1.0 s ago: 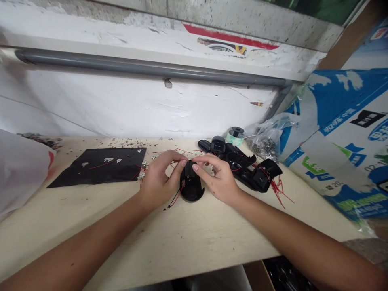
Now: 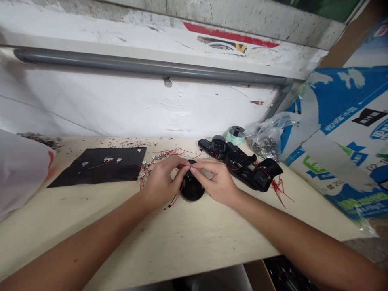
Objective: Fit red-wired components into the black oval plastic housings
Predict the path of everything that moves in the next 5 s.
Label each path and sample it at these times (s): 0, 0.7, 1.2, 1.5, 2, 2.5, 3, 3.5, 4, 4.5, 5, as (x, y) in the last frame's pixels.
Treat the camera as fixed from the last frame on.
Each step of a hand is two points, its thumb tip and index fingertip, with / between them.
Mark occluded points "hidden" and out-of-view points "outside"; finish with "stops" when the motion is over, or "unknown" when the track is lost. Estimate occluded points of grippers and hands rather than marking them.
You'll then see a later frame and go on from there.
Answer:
black oval plastic housing: (192, 183) (191, 183) (191, 182) (191, 182) (191, 183) (193, 181) (193, 182) (193, 180) (191, 180) (191, 174) (189, 176)
small metal contact with red wire: (190, 165) (191, 168) (191, 168) (191, 168) (191, 168) (192, 159) (189, 160) (186, 161) (182, 162) (187, 167) (189, 169)
left hand: (188, 166)/(191, 168) (189, 167)/(193, 174) (189, 166)/(193, 175) (189, 166)/(194, 174) (188, 167)/(192, 176) (184, 163)/(188, 163) (188, 164)/(190, 162) (185, 164)/(184, 169) (183, 165)/(181, 170) (188, 166)/(189, 170) (189, 168)/(192, 172)
right hand: (192, 170)/(189, 172) (194, 171)/(191, 179) (194, 171)/(191, 180) (195, 170)/(192, 179) (195, 172)/(192, 180) (198, 160)/(196, 162) (190, 166)/(190, 169) (194, 165)/(194, 164) (196, 171)/(193, 164) (195, 163)/(195, 158) (193, 165)/(194, 159)

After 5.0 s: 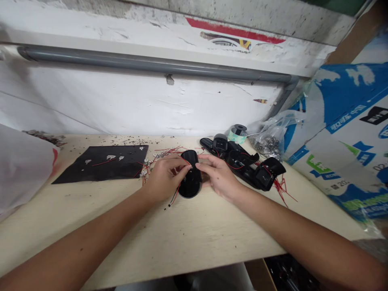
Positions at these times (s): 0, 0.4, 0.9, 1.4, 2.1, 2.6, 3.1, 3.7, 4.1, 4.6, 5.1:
left hand: (191, 166)/(193, 170) (191, 167)/(193, 171) (191, 169)/(194, 171) (190, 166)/(190, 169) (190, 168)/(190, 170) (192, 167)/(191, 170) (187, 158)/(186, 152) (193, 168)/(194, 166) stops
right hand: (195, 164)/(196, 157) (195, 165)/(196, 158) (194, 165)/(195, 158) (194, 165)/(196, 158) (193, 166)/(195, 160) (192, 165)/(194, 159) (196, 161)/(197, 155) (192, 168)/(188, 162) stops

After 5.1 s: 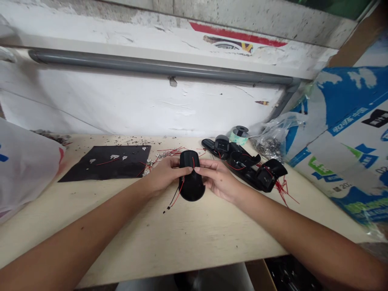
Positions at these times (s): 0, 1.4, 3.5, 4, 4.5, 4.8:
black oval plastic housing: (191, 175) (186, 162) hidden hidden hidden hidden
black oval plastic housing: (242, 159) (242, 159) (242, 159) (242, 159) (238, 161) (240, 167)
small metal contact with red wire: (193, 164) (185, 154) hidden hidden hidden hidden
left hand: (195, 170)/(197, 167) (187, 156)/(188, 158) (166, 161)/(166, 153) (166, 158)/(166, 154) (166, 159)/(168, 152) (169, 158)/(171, 152)
right hand: (194, 170)/(189, 164) (204, 160)/(197, 154) unknown

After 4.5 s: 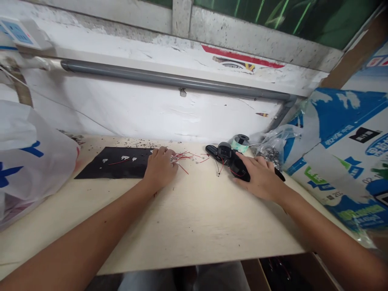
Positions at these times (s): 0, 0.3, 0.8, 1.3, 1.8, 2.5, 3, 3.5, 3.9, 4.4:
black oval plastic housing: (240, 167) (242, 172) (204, 169) (197, 160) (192, 152) (190, 152) (191, 155) (198, 158) (197, 170) (192, 180)
black oval plastic housing: hidden hidden hidden hidden hidden (261, 186) (265, 184) (269, 182) stops
left hand: (173, 162)/(175, 156) (176, 161)/(178, 156) (186, 159)/(190, 157) (188, 153)/(190, 152) (184, 150)/(188, 147) (184, 152)/(186, 148) (185, 156)/(187, 150) (189, 158)/(191, 150) (194, 164)/(195, 154) (193, 163)/(194, 166)
right hand: (234, 177)/(235, 154) (236, 179)/(236, 160) (208, 177)/(190, 161) (201, 169)/(185, 155) (197, 162)/(175, 149) (253, 196)/(259, 172) (243, 183)/(244, 164) (203, 153)/(195, 155) (199, 161)/(205, 173) (194, 171)/(199, 177)

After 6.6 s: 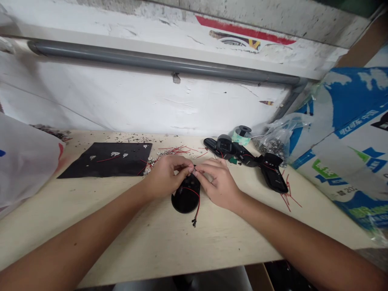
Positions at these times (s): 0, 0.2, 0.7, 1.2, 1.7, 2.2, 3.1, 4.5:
right hand: (197, 172)/(192, 174) (196, 171)/(191, 175) (198, 173)/(192, 178) (198, 172)/(191, 177) (198, 173)/(193, 179) (199, 175)/(194, 179) (199, 174)/(193, 178) (197, 170)/(199, 155)

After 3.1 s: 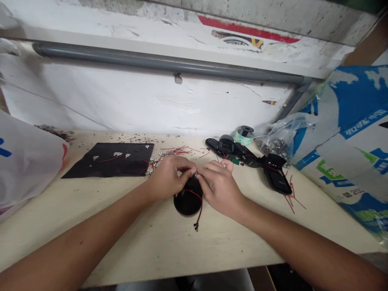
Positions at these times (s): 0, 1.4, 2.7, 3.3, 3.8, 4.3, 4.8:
black oval plastic housing: (188, 195) (185, 189) (197, 176) (198, 176) (198, 176) stops
small metal contact with red wire: (196, 171) (191, 167) (195, 162) (193, 165) (192, 164) (192, 162) (195, 171)
left hand: (193, 170)/(196, 175) (195, 170)/(198, 167) (193, 162)/(199, 159) (195, 164)/(196, 160) (195, 164)/(196, 160) (196, 164)/(195, 163) (196, 169)/(198, 174)
right hand: (201, 175)/(195, 179) (199, 170)/(201, 156) (201, 164)/(200, 163) stops

